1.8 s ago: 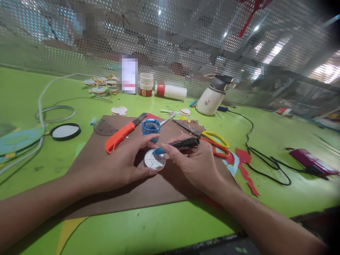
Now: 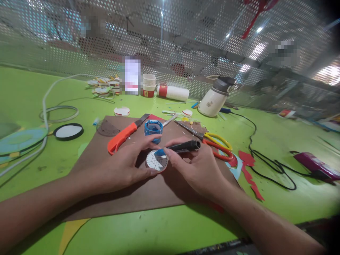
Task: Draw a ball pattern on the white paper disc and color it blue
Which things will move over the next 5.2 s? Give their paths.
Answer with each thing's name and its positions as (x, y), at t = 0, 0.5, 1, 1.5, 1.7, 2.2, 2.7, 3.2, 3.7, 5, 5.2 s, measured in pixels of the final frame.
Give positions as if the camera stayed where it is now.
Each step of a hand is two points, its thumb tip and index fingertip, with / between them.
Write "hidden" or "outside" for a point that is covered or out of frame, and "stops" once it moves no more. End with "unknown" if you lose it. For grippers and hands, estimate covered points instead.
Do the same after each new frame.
black marker with blue tip: (178, 149) (179, 150) (186, 144) (181, 147) (180, 147) (180, 147) (178, 146) (189, 142) (186, 145) (181, 145) (180, 145)
left hand: (161, 171)/(165, 145) (162, 170)/(164, 141) (161, 171)/(161, 145) (160, 173)/(164, 143) (160, 172)/(163, 142) (161, 172)/(163, 142) (160, 171)/(161, 151) (158, 174)/(162, 139) (162, 171)/(161, 139) (161, 173)/(161, 151) (162, 172)/(160, 151)
right hand: (160, 151)/(159, 152) (158, 149)/(163, 152) (167, 142)/(174, 147) (163, 145)/(163, 150) (163, 146)/(164, 151) (161, 144)/(164, 151) (161, 143)/(165, 151) (167, 137)/(173, 148) (167, 146)/(170, 148) (165, 149)/(166, 149) (165, 148)/(166, 151)

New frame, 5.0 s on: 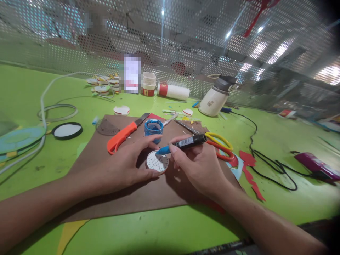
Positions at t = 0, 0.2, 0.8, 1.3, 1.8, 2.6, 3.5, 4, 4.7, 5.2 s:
black marker with blue tip: (181, 145) (181, 144) (180, 145) (180, 146) (184, 141) (201, 132) (166, 116) (165, 115) (188, 125) (185, 135)
left hand: (161, 173)/(161, 151) (162, 172)/(160, 151) (161, 172)/(162, 147) (161, 172)/(163, 139) (160, 172)/(161, 141) (156, 172)/(160, 146) (159, 172)/(165, 149) (158, 173)/(164, 151) (159, 172)/(163, 148) (159, 176)/(160, 143)
right hand: (166, 148)/(166, 149) (165, 148)/(166, 151) (166, 148)/(166, 151) (164, 149)/(165, 152) (169, 140)/(174, 154) (184, 129)/(185, 129) (156, 107)/(165, 117) (153, 113)/(160, 120) (182, 100)/(192, 127) (176, 123)/(178, 143)

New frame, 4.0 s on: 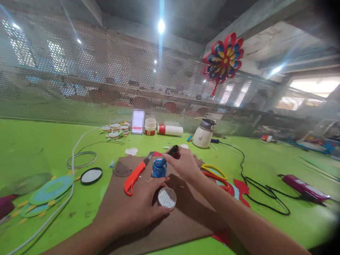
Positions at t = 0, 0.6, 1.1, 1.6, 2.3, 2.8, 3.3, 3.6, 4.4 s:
black marker with blue tip: (169, 155) (188, 165) (186, 171) (185, 175) (184, 177) (183, 178) (183, 179) (187, 174) (185, 178)
left hand: (167, 211)/(170, 186) (169, 209)/(168, 184) (170, 213)/(166, 179) (169, 211)/(165, 185) (169, 213)/(165, 185) (170, 212)/(166, 181) (170, 211)/(166, 178) (171, 212)/(167, 183) (169, 208)/(167, 180)
right hand: (160, 155)/(166, 159) (182, 151)/(190, 164) (179, 163)/(182, 178) (174, 173)/(182, 180) (169, 178)/(179, 182) (168, 179)/(179, 184) (171, 179)/(177, 183) (175, 171)/(184, 183) (174, 179)/(177, 183)

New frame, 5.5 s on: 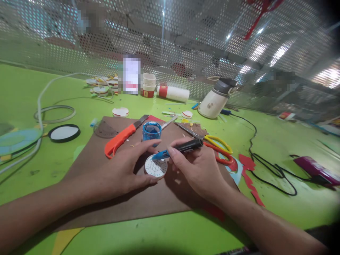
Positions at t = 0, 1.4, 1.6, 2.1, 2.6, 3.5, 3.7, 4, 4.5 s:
right hand: (163, 151)/(168, 153) (166, 145)/(169, 154) (164, 147)/(166, 153) (162, 147)/(163, 153) (160, 153)/(158, 157) (163, 148)/(166, 157) (163, 148)/(165, 155) (161, 149)/(163, 155) (157, 152)/(161, 156)

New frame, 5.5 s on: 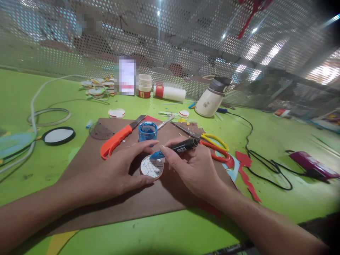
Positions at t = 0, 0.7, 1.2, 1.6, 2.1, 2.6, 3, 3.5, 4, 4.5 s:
black marker with blue tip: (174, 149) (172, 150) (177, 145) (173, 148) (172, 149) (186, 141) (176, 148) (173, 149) (172, 151) (177, 147)
right hand: (156, 148)/(159, 155) (154, 149)/(159, 155) (161, 142)/(166, 155) (156, 148)/(159, 154) (156, 148)/(160, 154) (167, 134)/(171, 149) (159, 145)/(164, 151) (155, 148)/(159, 153) (154, 152)/(157, 156) (159, 142)/(165, 153)

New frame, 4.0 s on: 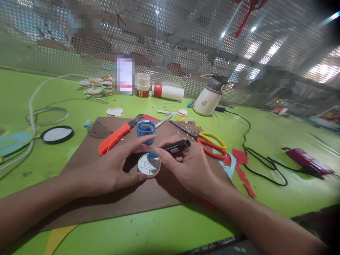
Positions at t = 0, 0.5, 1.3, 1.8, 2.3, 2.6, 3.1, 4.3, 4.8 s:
black marker with blue tip: (169, 149) (174, 144) (170, 148) (183, 140) (184, 137) (186, 111) (154, 121) (178, 132) (176, 143)
left hand: (153, 175)/(157, 139) (153, 177)/(159, 144) (153, 178)/(157, 143) (154, 178)/(158, 146) (150, 176)/(156, 146) (152, 176)/(157, 148) (153, 176)/(159, 154) (154, 176)/(157, 152) (153, 179)/(155, 151)
right hand: (151, 149)/(154, 153) (156, 140)/(162, 150) (153, 148)/(157, 153) (167, 136)/(171, 142) (170, 131)/(176, 137) (173, 110)/(177, 113) (143, 120)/(156, 131) (169, 112)/(180, 133) (164, 136)/(171, 151)

